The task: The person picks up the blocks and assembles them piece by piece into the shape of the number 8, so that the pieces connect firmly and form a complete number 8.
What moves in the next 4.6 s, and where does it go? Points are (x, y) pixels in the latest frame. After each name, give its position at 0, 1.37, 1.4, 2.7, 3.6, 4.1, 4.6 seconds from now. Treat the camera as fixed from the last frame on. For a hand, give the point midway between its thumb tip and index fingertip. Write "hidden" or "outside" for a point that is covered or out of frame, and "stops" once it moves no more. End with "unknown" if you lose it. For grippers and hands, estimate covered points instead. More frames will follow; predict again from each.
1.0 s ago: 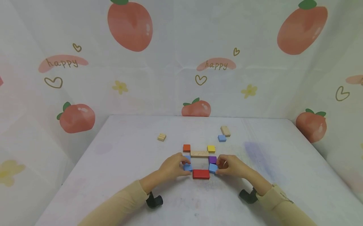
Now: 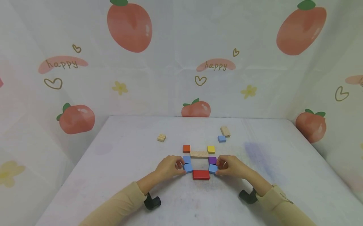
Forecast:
light blue square block: (222, 139) (222, 139) (222, 139) (222, 139) (218, 140) (213, 140) (211, 142)
right hand: (216, 171) (224, 144) (224, 143) (223, 140) (219, 140) (214, 141) (211, 142)

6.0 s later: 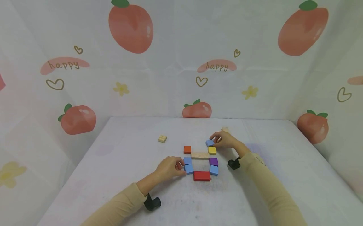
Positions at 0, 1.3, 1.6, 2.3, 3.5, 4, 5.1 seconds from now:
left hand: (183, 172) (183, 172) (183, 172) (183, 172) (161, 139) stops

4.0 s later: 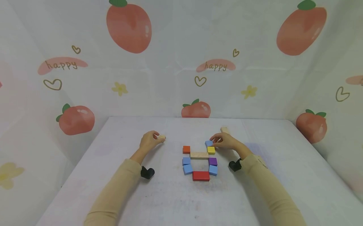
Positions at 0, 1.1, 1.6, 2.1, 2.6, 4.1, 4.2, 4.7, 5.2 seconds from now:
small square natural wood block: (162, 138) (161, 138) (161, 138) (162, 137) (166, 137) (181, 139) (181, 139) (184, 140) (185, 140)
left hand: (159, 138) (158, 141) (157, 140) (158, 138) (163, 138) (177, 140) (178, 140) (180, 141) (182, 141)

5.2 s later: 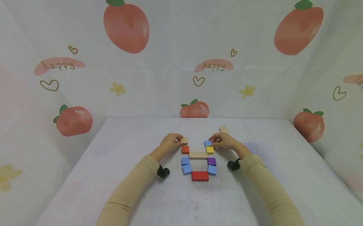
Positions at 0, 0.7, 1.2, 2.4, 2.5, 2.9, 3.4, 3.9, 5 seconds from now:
left hand: (181, 141) (182, 142) (183, 143) (183, 143) (183, 143) (183, 143) (183, 143) (182, 142) (181, 151)

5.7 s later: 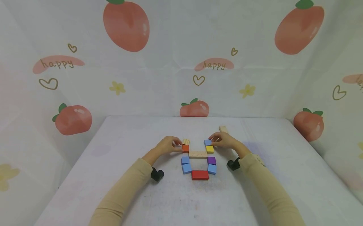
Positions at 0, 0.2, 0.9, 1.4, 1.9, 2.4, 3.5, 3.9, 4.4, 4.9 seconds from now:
right hand: (209, 143) (209, 143) (209, 143) (209, 143) (209, 143) (209, 143) (220, 133) (224, 131) stops

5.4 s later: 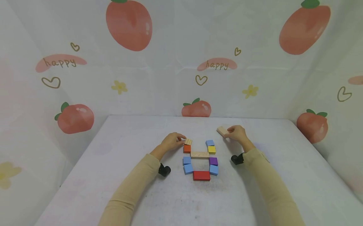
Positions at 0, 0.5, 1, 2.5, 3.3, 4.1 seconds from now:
rectangular natural wood block: (223, 132) (219, 131) (215, 130) (200, 134) (199, 136) (198, 138)
right hand: (226, 134) (222, 133) (218, 132) (203, 134) (201, 137) (200, 139)

